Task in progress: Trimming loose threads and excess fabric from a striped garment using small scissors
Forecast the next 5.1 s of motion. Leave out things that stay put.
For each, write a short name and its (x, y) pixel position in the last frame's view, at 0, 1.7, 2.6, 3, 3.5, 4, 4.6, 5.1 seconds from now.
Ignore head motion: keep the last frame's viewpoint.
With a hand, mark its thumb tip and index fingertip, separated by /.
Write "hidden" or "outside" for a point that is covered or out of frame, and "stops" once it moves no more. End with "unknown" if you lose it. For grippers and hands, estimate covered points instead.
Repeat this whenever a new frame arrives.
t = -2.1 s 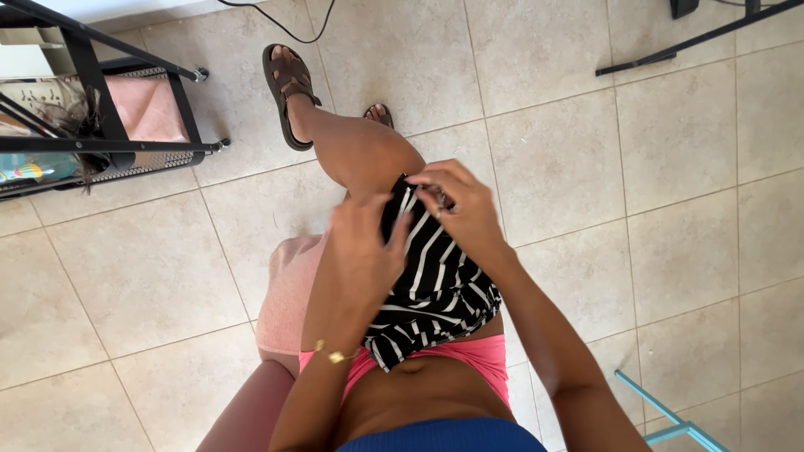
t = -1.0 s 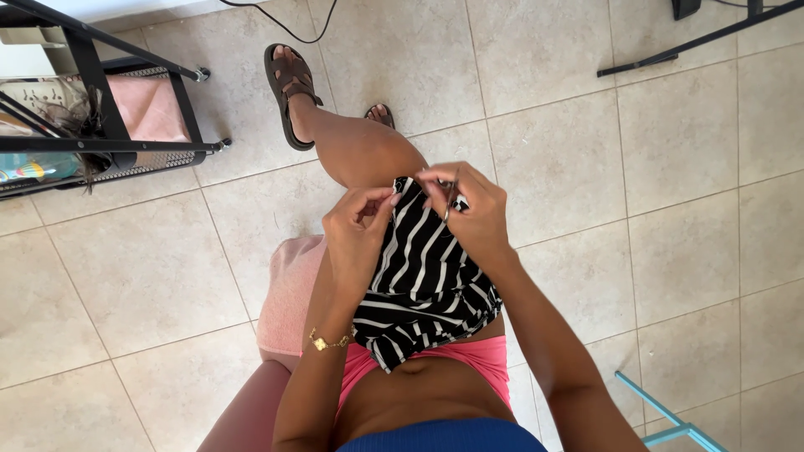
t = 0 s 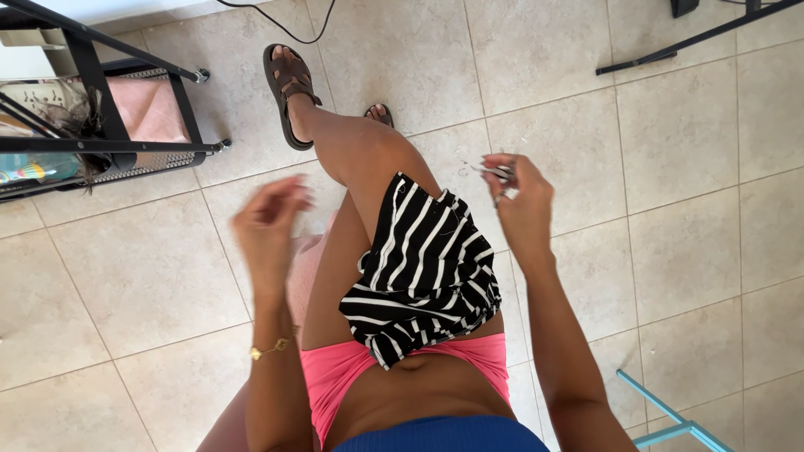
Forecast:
black and white striped garment: (422, 274) (381, 324) (402, 372) (415, 281) (415, 273) (408, 270) (410, 275) (414, 278)
small metal scissors: (498, 175) (573, 362) (516, 278) (500, 255) (515, 217) (422, 201) (448, 201) (455, 213)
left hand: (305, 195)/(294, 177) (54, 410)/(65, 413) outside (341, 224)/(342, 208) (373, 183)/(367, 176) (373, 182)/(368, 190) (364, 190)/(356, 206) (365, 191)/(358, 209)
right hand: (481, 175)/(486, 168) (518, 316)/(524, 302) (557, 304)/(573, 316) (476, 244)/(483, 237) (491, 208)/(498, 201) (379, 188)/(390, 175) (405, 186)/(421, 198) (410, 196)/(431, 209)

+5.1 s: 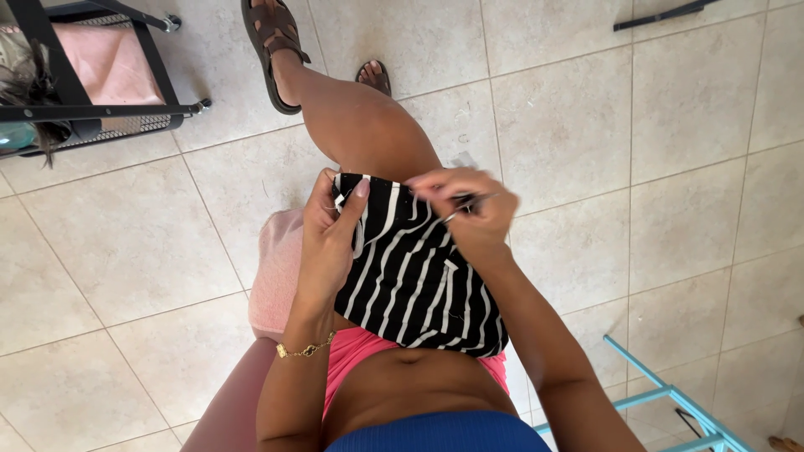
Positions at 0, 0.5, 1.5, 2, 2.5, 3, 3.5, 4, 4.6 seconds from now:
black and white striped garment: (415, 272) (417, 274) (414, 287) (412, 287) (413, 290) (417, 292) (417, 295) (420, 305) (427, 318)
small metal scissors: (462, 205) (482, 197) (435, 208) (457, 207) (452, 215) (443, 207) (429, 210) (446, 230) (438, 254)
left hand: (360, 179)/(351, 199) (363, 182)/(355, 202) (359, 188)/(374, 178) (352, 191)/(370, 183) (360, 190)/(379, 179) (361, 194)/(380, 186) (374, 200)/(383, 187) (370, 229)/(354, 239) (373, 236)/(362, 265)
right hand: (411, 184)/(435, 199) (442, 167)/(462, 186) (381, 193)/(408, 205) (399, 190)/(431, 213) (401, 188)/(427, 204) (394, 201)/(405, 198) (379, 214)/(393, 192) (381, 232)/(389, 217) (372, 254)/(375, 248)

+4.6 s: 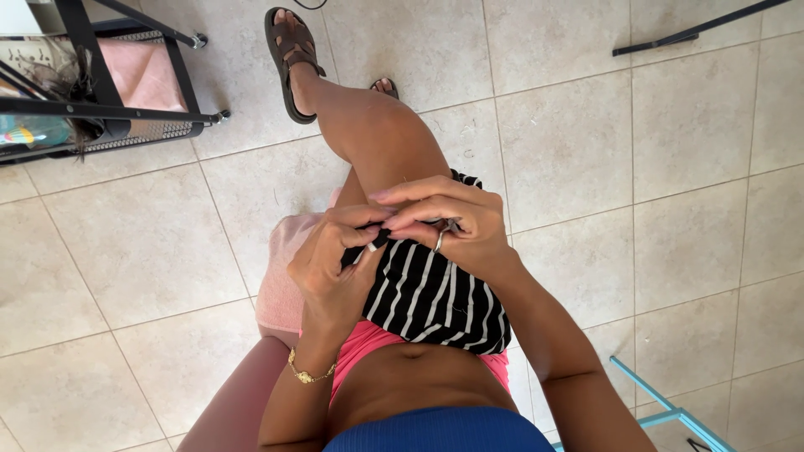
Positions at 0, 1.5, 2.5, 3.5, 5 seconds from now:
black and white striped garment: (433, 289) (448, 271) (440, 296) (439, 297) (442, 284)
small metal scissors: (446, 229) (539, 167) (453, 223) (456, 222) (522, 234)
left hand: (386, 212)/(375, 238) (387, 235)/(385, 259) (383, 214)/(363, 215) (370, 214)/(367, 187) (442, 232)/(456, 230)
right hand: (385, 227)/(388, 220) (492, 153)/(507, 156) (405, 214)/(410, 213) (412, 220)/(415, 222) (458, 231)/(478, 222)

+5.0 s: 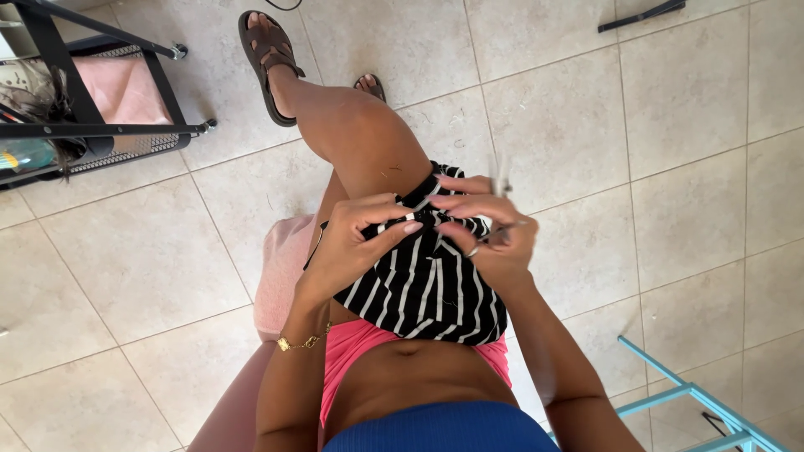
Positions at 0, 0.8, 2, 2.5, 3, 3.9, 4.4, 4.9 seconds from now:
black and white striped garment: (421, 276) (415, 284) (427, 270) (428, 287) (432, 270) (440, 275) (426, 280) (426, 281)
small metal scissors: (498, 220) (482, 232) (492, 205) (474, 238) (520, 197) (542, 249) (524, 275) (517, 286)
left hand: (417, 224)/(431, 221) (402, 213)/(406, 250) (411, 227)/(408, 225) (408, 240)/(419, 235) (402, 238)/(417, 226) (385, 254)/(399, 236) (414, 298)/(429, 289) (418, 295)/(442, 280)
right hand: (434, 222)/(452, 212) (413, 221)/(436, 229) (441, 206)/(454, 172) (407, 239)/(418, 215) (481, 174)/(500, 176) (500, 246)/(504, 228) (481, 259)/(492, 248) (428, 287)/(451, 282)

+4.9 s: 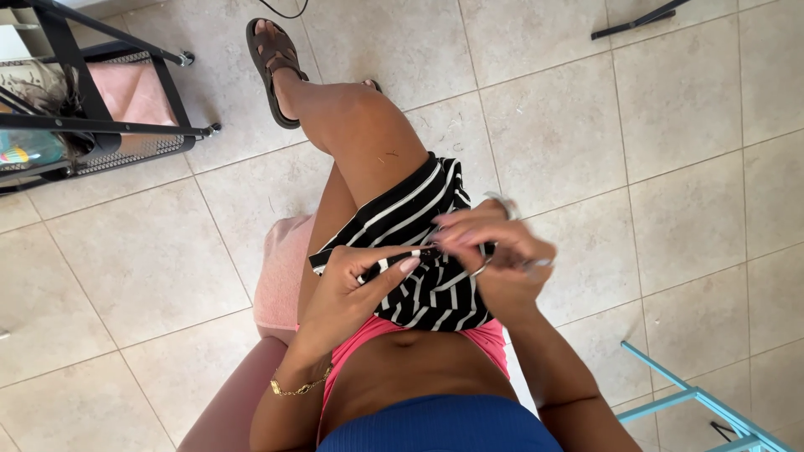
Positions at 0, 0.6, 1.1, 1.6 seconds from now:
small metal scissors: (505, 251) (488, 270) (503, 246) (477, 235)
left hand: (410, 261)/(433, 248) (413, 255)/(435, 239) (406, 244)/(431, 234) (397, 222)/(424, 215)
right hand: (420, 255)/(441, 247) (423, 250)/(434, 241) (430, 234)/(454, 235) (432, 237)/(464, 216)

